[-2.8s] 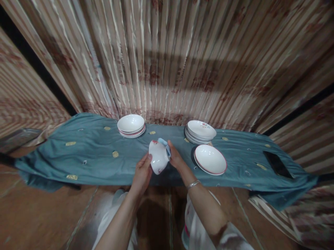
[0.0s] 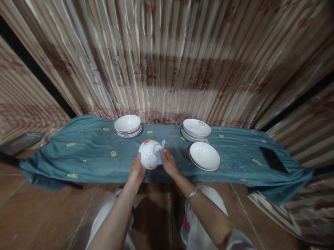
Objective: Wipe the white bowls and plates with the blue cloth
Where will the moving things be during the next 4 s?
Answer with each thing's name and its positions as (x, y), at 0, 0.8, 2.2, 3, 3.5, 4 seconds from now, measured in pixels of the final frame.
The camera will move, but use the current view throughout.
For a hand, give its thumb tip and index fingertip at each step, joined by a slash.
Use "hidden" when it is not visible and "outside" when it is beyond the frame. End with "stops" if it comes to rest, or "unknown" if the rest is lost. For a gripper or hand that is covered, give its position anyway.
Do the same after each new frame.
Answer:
blue cloth: (161, 152) (158, 159) (167, 149) (157, 158) (153, 156) (151, 144)
white bowl with red flowers: (150, 154) (149, 155) (158, 156) (149, 151) (148, 148) hidden
left hand: (141, 151)/(144, 150) (141, 152)/(144, 149) (149, 153)/(154, 157) (139, 149)/(145, 147) (140, 149)/(147, 148) unknown
right hand: (161, 149)/(160, 145) (159, 160)/(154, 154) (167, 143)/(164, 140) (157, 157)/(164, 148) (152, 170)/(151, 155) (152, 155)/(148, 143)

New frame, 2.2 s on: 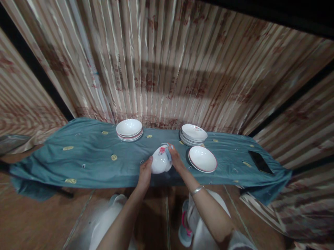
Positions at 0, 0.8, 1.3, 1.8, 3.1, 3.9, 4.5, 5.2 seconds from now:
blue cloth: (168, 153) (158, 161) (155, 159) (154, 147) (161, 158) (160, 163) (169, 170) (177, 153)
white bowl with red flowers: (161, 159) (151, 155) (150, 151) hidden (150, 154) (154, 150) (160, 155) (161, 157)
left hand: (153, 156)/(157, 160) (141, 152)/(147, 150) (142, 152)/(149, 151) unknown
right hand: (169, 146)/(165, 143) (158, 160)/(164, 151) (154, 173)/(154, 158) (155, 158)/(152, 147) (163, 150)/(156, 150) (161, 154)/(156, 159) (166, 159)/(165, 165) (176, 157)/(175, 151)

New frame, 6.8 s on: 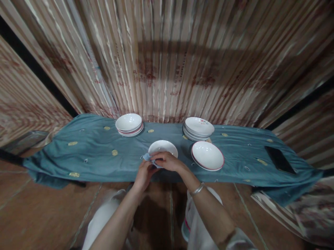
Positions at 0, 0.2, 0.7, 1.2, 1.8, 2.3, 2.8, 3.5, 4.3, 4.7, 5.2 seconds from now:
blue cloth: (150, 159) (156, 164) (170, 148) (154, 140) (164, 164) (208, 163) (233, 169) (230, 169) (232, 160) (188, 168) (159, 147)
white bowl with red flowers: (163, 151) (164, 152) (163, 154) (165, 153) (162, 153) (176, 149) (210, 149) (209, 151) stops
left hand: (155, 161)/(154, 153) (154, 159)/(153, 151) (156, 157)/(154, 149) (155, 158)/(153, 150) (153, 159)/(149, 153) (166, 157)/(159, 150) (198, 152)/(193, 143) (195, 153)/(194, 148) (183, 152)/(177, 145) (148, 149)/(141, 142) (120, 132)/(110, 131)
right hand: (156, 162)/(147, 162) (162, 166)/(155, 167) (174, 149)/(171, 151) (154, 151)/(152, 142) (168, 164)/(163, 165) (204, 151)/(198, 143) (228, 155)/(219, 152) (225, 157)/(218, 152) (232, 147)/(223, 143) (184, 155)/(177, 154) unknown

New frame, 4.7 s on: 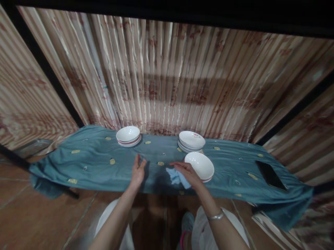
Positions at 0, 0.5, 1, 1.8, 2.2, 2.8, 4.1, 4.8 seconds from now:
blue cloth: (177, 177) (154, 157) (140, 145) (152, 161) (162, 178) (162, 164) (155, 164) (153, 148)
white bowl: (128, 134) (128, 134) (128, 134) (139, 141) (151, 158) (151, 161) (155, 157) (156, 160)
left hand: (144, 159)/(138, 153) (120, 142)/(112, 141) (124, 140)/(121, 135) (132, 149)/(126, 140) (144, 165)/(140, 155) (146, 166)/(144, 156) (150, 158)/(146, 153) (151, 159)/(149, 153)

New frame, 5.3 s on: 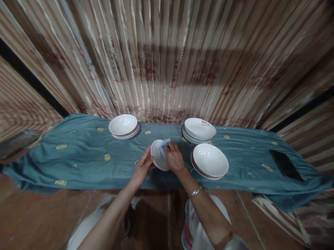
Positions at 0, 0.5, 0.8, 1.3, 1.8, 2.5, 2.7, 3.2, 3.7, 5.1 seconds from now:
blue cloth: (164, 145) (159, 157) (157, 156) (160, 146) (163, 155) (159, 144) (152, 142) (164, 147) (166, 150) (166, 158)
white bowl: (161, 155) (162, 155) (162, 155) (162, 156) (162, 156) (162, 156) (162, 156) (161, 158) (160, 159) (157, 165)
left hand: (154, 156)/(151, 146) (155, 155)/(152, 146) (154, 155)/(151, 146) (156, 156)/(152, 146) (156, 155)/(152, 145) (156, 156)/(152, 146) (155, 157)/(152, 147) (156, 161)/(153, 148) (156, 164)/(147, 150) (149, 157)/(146, 152)
right hand: (166, 151)/(164, 149) (163, 166)/(156, 165) (157, 162)/(152, 155) (159, 150)/(156, 145) (166, 163)/(162, 162) (162, 151)/(157, 141) (155, 154)/(149, 145) (165, 147)/(165, 142) (170, 150)/(167, 146) (170, 157)/(168, 157)

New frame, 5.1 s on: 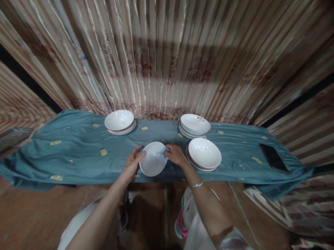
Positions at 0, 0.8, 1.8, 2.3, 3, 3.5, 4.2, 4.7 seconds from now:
blue cloth: (163, 153) (157, 146) (151, 147) (153, 158) (147, 155) (158, 156) (145, 161) (154, 145)
right hand: (167, 152)/(164, 152) (160, 145)/(156, 141) (154, 152)/(149, 147) (156, 163)/(152, 162) (148, 153)/(143, 151) (158, 158)/(158, 157) (143, 161)/(139, 155) (155, 149)/(152, 147)

